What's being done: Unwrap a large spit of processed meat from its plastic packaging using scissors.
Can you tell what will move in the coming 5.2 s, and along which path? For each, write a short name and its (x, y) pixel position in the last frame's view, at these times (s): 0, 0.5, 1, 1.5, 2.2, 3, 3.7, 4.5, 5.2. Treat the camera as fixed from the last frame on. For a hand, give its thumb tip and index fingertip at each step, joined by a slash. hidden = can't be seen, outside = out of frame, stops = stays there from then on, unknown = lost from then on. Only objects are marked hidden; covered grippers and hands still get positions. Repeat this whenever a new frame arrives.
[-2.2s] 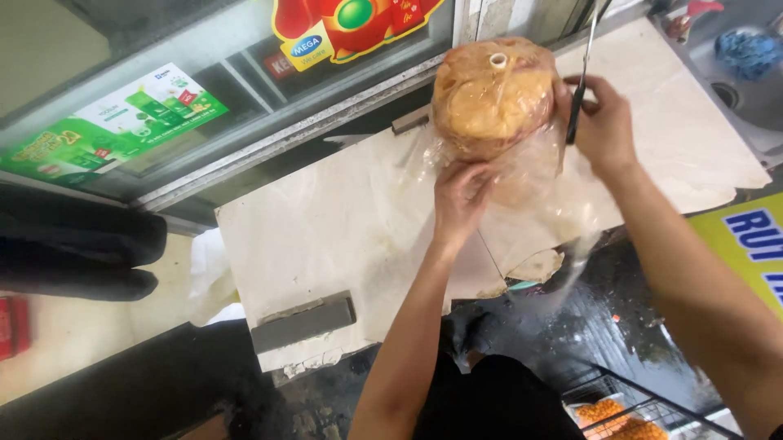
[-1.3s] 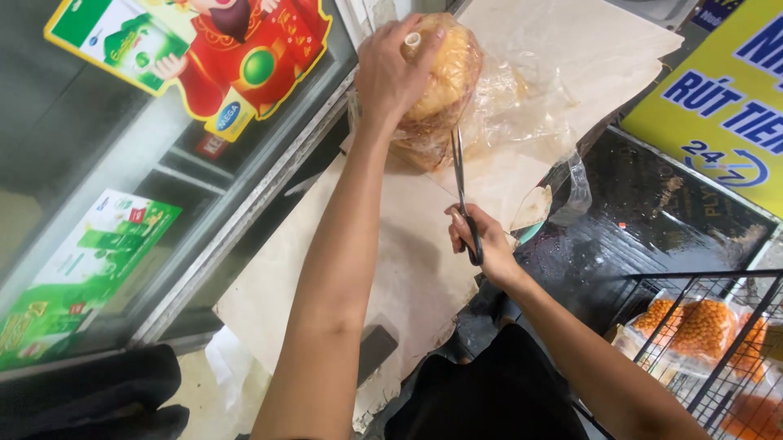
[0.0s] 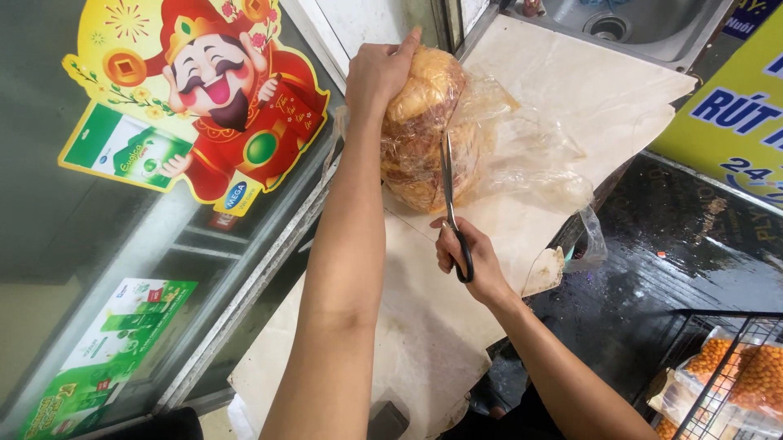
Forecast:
black-handled scissors: (450, 214) (446, 187) (458, 108) (455, 215) (456, 202) (453, 143) (580, 124) (562, 67) (562, 67)
clear plastic wrapping: (502, 153) (497, 147) (522, 143) (502, 159) (499, 160) (512, 135) (486, 165) (513, 144) (488, 165)
large spit of meat: (423, 128) (423, 127) (426, 141) (425, 142) (424, 137) (430, 154) (431, 152) (432, 133) (420, 143)
left hand: (420, 32)/(408, 55) (416, 32)/(406, 62) (402, 49)/(411, 91) (390, 51)/(398, 72) (387, 66)/(396, 88) (387, 99)/(404, 106) (392, 106)/(394, 103) (443, 142)/(415, 115) (383, 167)/(372, 157)
right hand: (443, 228)/(433, 228) (434, 208)/(436, 197) (451, 128)/(450, 147) (450, 235)/(441, 242) (438, 218)/(447, 211) (468, 143)/(463, 172) (561, 144)/(593, 132) (490, 101)/(475, 84) (463, 117)/(447, 95)

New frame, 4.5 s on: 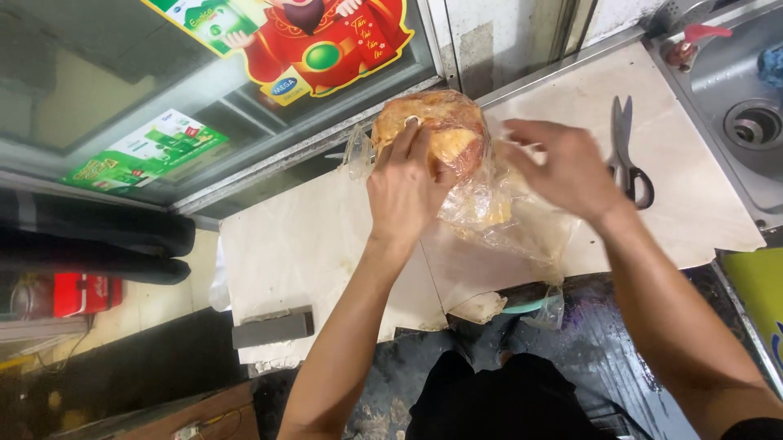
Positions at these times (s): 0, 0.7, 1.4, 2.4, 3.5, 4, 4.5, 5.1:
black-handled scissors: (624, 161) (624, 161) (624, 161) (624, 161) (600, 165) (527, 185) stops
clear plastic wrapping: (489, 205) (460, 208) (446, 209) (460, 212) (443, 216) (455, 217) (439, 232) (432, 240)
left hand: (434, 165)/(423, 128) (382, 151)/(380, 135) (404, 152)/(393, 127) (405, 144)/(397, 156) (400, 153)/(385, 149) (403, 149)/(396, 108) (402, 162)/(398, 100) (368, 173)/(369, 121)
right hand: (507, 151)/(511, 125) (454, 158)/(452, 131) (450, 112)/(453, 126) (415, 143)/(445, 150) (608, 145)/(621, 157) (534, 168)/(536, 149) (409, 217)/(404, 200) (429, 222)/(424, 211)

